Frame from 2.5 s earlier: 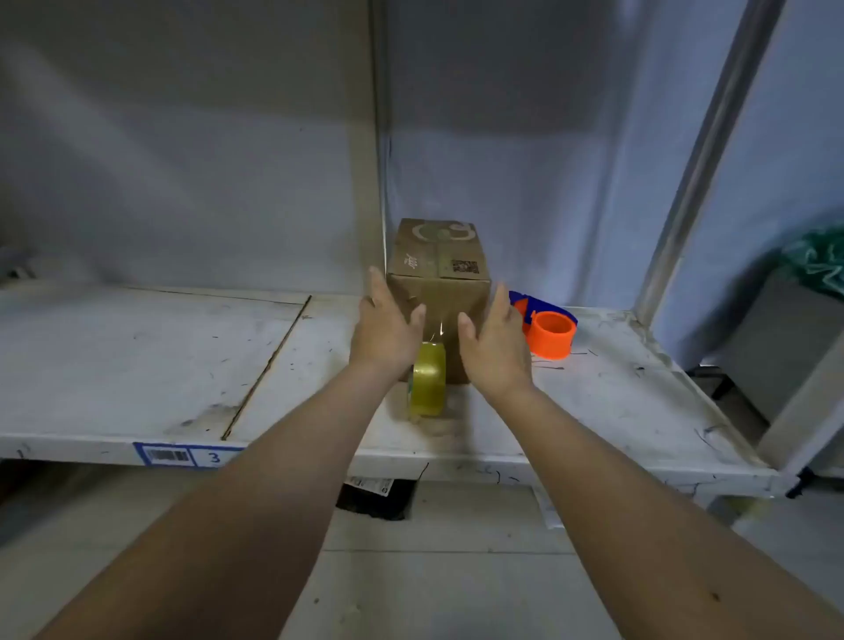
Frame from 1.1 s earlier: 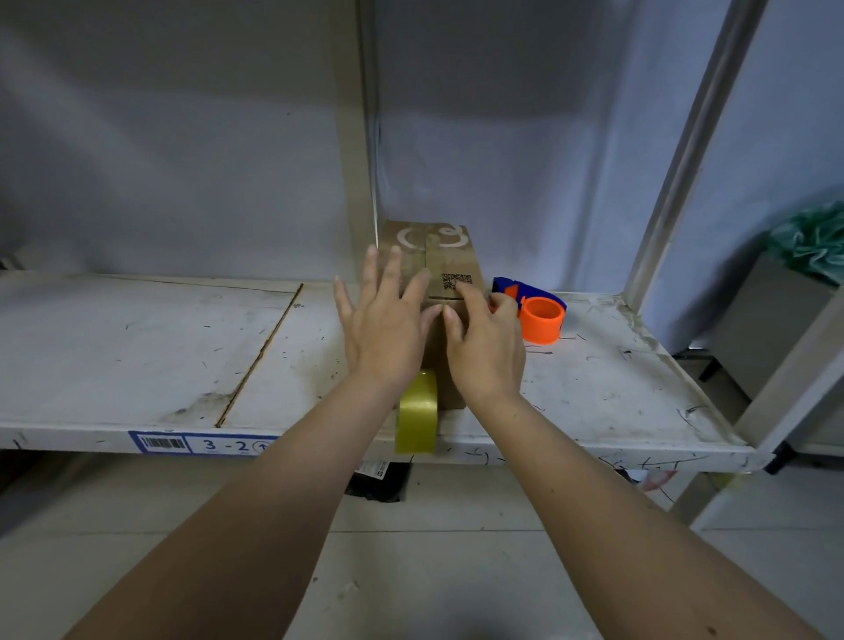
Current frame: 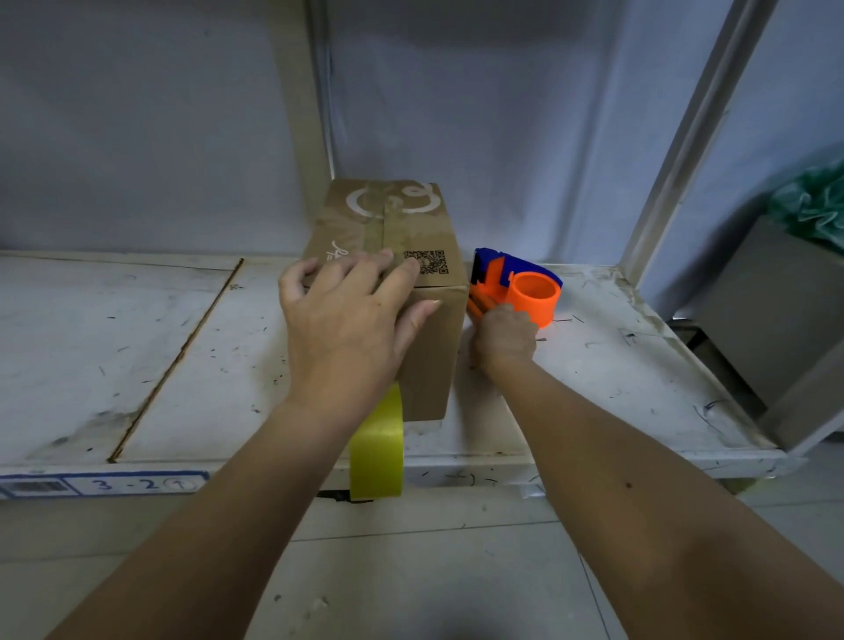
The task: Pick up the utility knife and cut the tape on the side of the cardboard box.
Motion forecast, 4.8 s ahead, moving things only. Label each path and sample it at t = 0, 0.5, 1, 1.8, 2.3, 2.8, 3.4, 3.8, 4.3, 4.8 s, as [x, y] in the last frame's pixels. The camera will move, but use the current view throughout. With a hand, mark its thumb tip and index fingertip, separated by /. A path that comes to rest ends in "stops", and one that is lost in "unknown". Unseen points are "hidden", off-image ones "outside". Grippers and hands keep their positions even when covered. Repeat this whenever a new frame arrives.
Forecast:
yellowish tape roll: [377, 446] [377, 446] [385, 444] [373, 445] [370, 445] [374, 441] [371, 438] [369, 447] [295, 444] [213, 422]
orange utility knife: [480, 306] [596, 291] [387, 283] [375, 330] [486, 472] [437, 462] [493, 480] [581, 442] [538, 405] [498, 396]
left hand: [427, 292]/[405, 265] [395, 323]/[389, 271] [392, 368]/[360, 370] [399, 365]/[391, 371] [387, 354]/[372, 362] [391, 355]/[373, 361] [388, 346]/[370, 360] [382, 367]/[366, 374] [307, 370]/[292, 383] [292, 406]/[282, 390]
right hand: [488, 327]/[500, 316] [535, 292]/[517, 295] [434, 285]/[435, 270] [445, 296]/[474, 295] [502, 371]/[540, 351] [478, 371]/[517, 350] [508, 366]/[548, 342] [551, 354]/[596, 343] [538, 365]/[527, 392] [514, 379]/[525, 399]

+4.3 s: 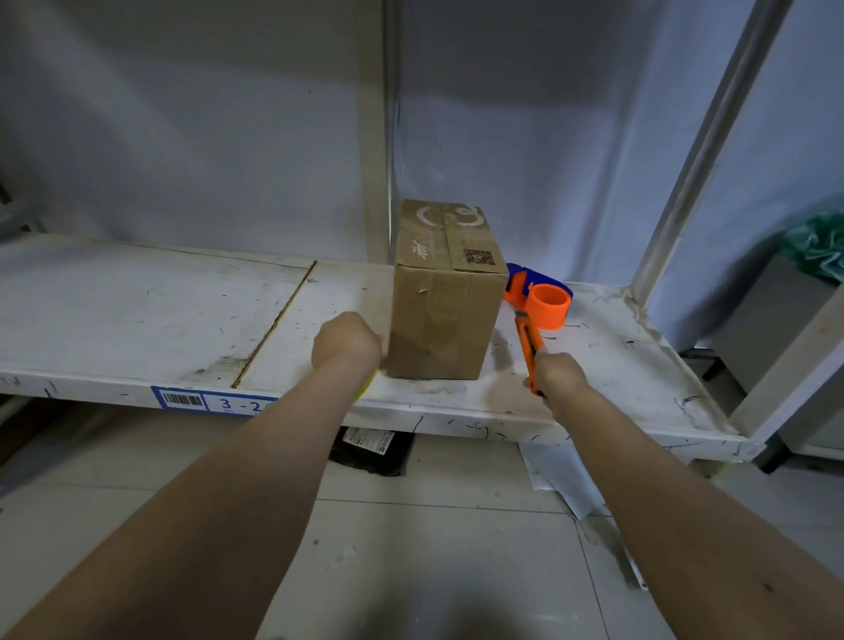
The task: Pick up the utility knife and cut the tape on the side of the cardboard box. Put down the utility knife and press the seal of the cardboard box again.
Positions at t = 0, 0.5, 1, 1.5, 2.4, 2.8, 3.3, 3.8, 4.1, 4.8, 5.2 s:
brown cardboard box: [446, 288] [446, 288] [446, 288] [446, 288] [443, 288] [441, 286] [439, 285] [444, 272] [437, 252] [423, 252] [423, 252]
yellowish tape roll: [363, 383] [305, 366] [302, 365] [312, 361] stops
orange utility knife: [530, 351] [508, 355] [513, 374] stops
left hand: [372, 335]/[360, 345] [356, 365]/[348, 353] [358, 373]/[353, 334] [409, 264]/[381, 239] [428, 339]/[418, 253] [444, 344]/[419, 255] [426, 325]/[422, 258] [437, 314]/[403, 241] [424, 288]/[411, 237] [396, 282]/[379, 229] [366, 348]/[343, 317]
right hand: [544, 349]/[534, 370] [526, 363]/[534, 380] [533, 332]/[547, 335] [466, 279]/[487, 244] [440, 327]/[478, 264] [433, 334]/[479, 267] [443, 317]/[479, 265] [459, 313]/[499, 251] [458, 292]/[485, 246] [469, 293]/[509, 250] [432, 329]/[447, 318]

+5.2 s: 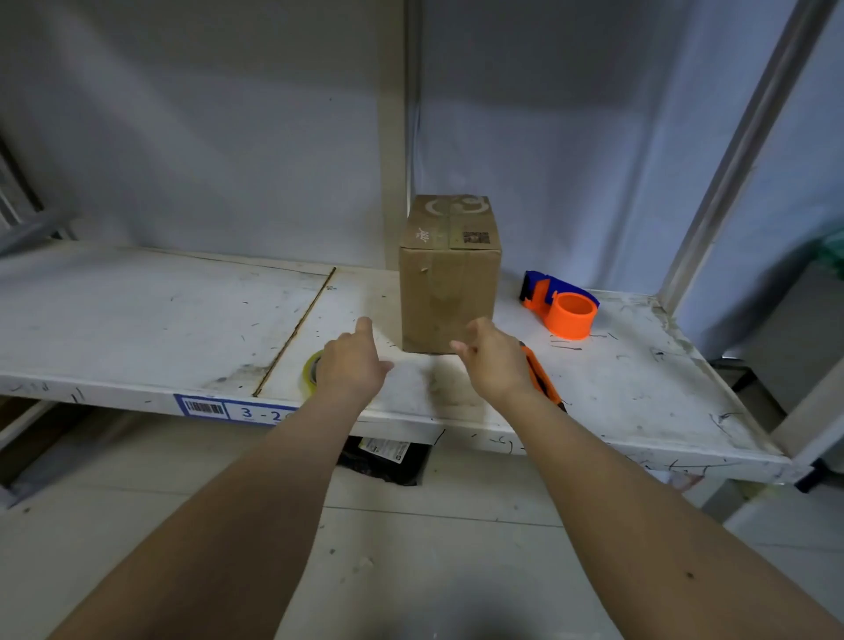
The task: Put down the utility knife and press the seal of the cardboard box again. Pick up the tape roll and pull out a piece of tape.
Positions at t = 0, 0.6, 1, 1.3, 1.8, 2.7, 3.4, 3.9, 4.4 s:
yellowish tape roll: [316, 373] [383, 356] [441, 346] [452, 326] [463, 322] [502, 348] [489, 364] [494, 355] [488, 355]
left hand: [388, 358]/[364, 326] [390, 360]/[367, 318] [451, 336]/[419, 298] [464, 321]/[431, 273] [471, 317]/[438, 265] [506, 293]/[458, 276] [498, 301]/[481, 283] [490, 265]/[453, 227] [479, 278]/[486, 265]
right hand: [455, 339]/[470, 328] [430, 348]/[435, 347] [492, 289]/[472, 306] [483, 274]/[472, 275] [484, 259]/[482, 269] [495, 256]/[491, 260] [512, 249]/[502, 257] [509, 256]/[506, 264] [511, 275]/[500, 263]

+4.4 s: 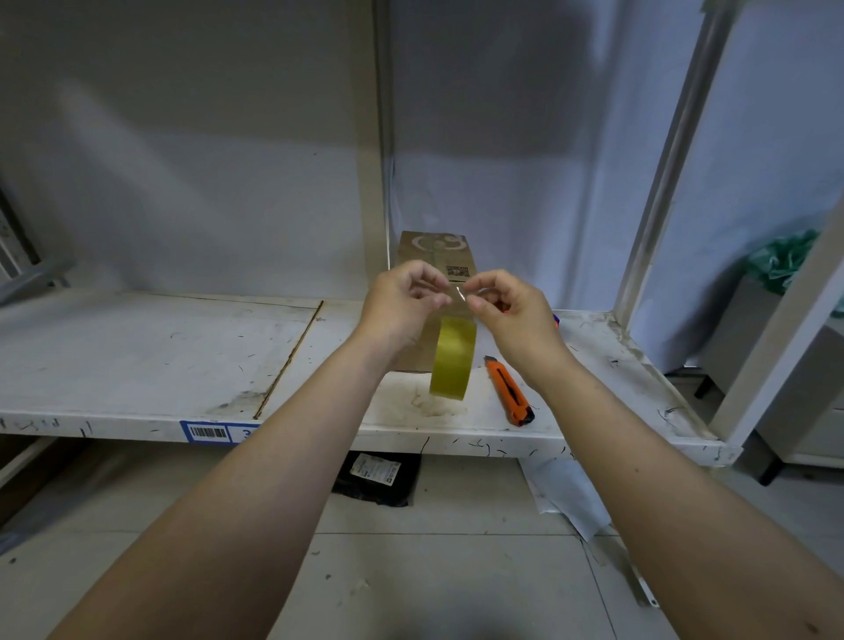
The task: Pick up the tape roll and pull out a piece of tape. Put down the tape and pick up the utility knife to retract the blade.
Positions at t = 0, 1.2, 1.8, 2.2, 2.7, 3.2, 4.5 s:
yellowish tape roll: [452, 358] [447, 363] [462, 352] [464, 346] [466, 338] [520, 350] [582, 334]
left hand: [446, 301]/[449, 290] [451, 298]/[453, 301] [472, 334]/[438, 309] [477, 338]/[470, 328] [467, 340]/[468, 328] [494, 360]/[510, 353] [491, 357]/[499, 347]
right hand: [470, 297]/[461, 288] [465, 298]/[460, 302] [487, 285]/[483, 296] [494, 296]/[491, 311] [501, 294]/[495, 315] [527, 352]/[525, 348] [549, 347]/[554, 352]

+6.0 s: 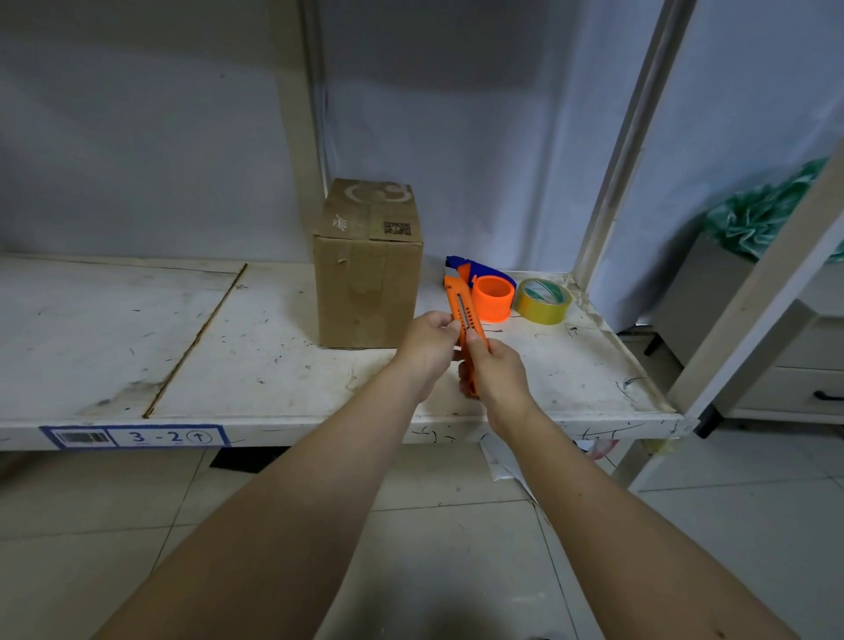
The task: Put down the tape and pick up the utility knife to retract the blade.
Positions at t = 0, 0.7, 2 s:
orange utility knife: [464, 330] [456, 329] [448, 293]
left hand: [456, 319]/[470, 324] [446, 318]/[458, 320] [434, 288]/[440, 299]
right hand: [474, 329]/[454, 348] [457, 336]/[439, 347] [471, 313]/[466, 311]

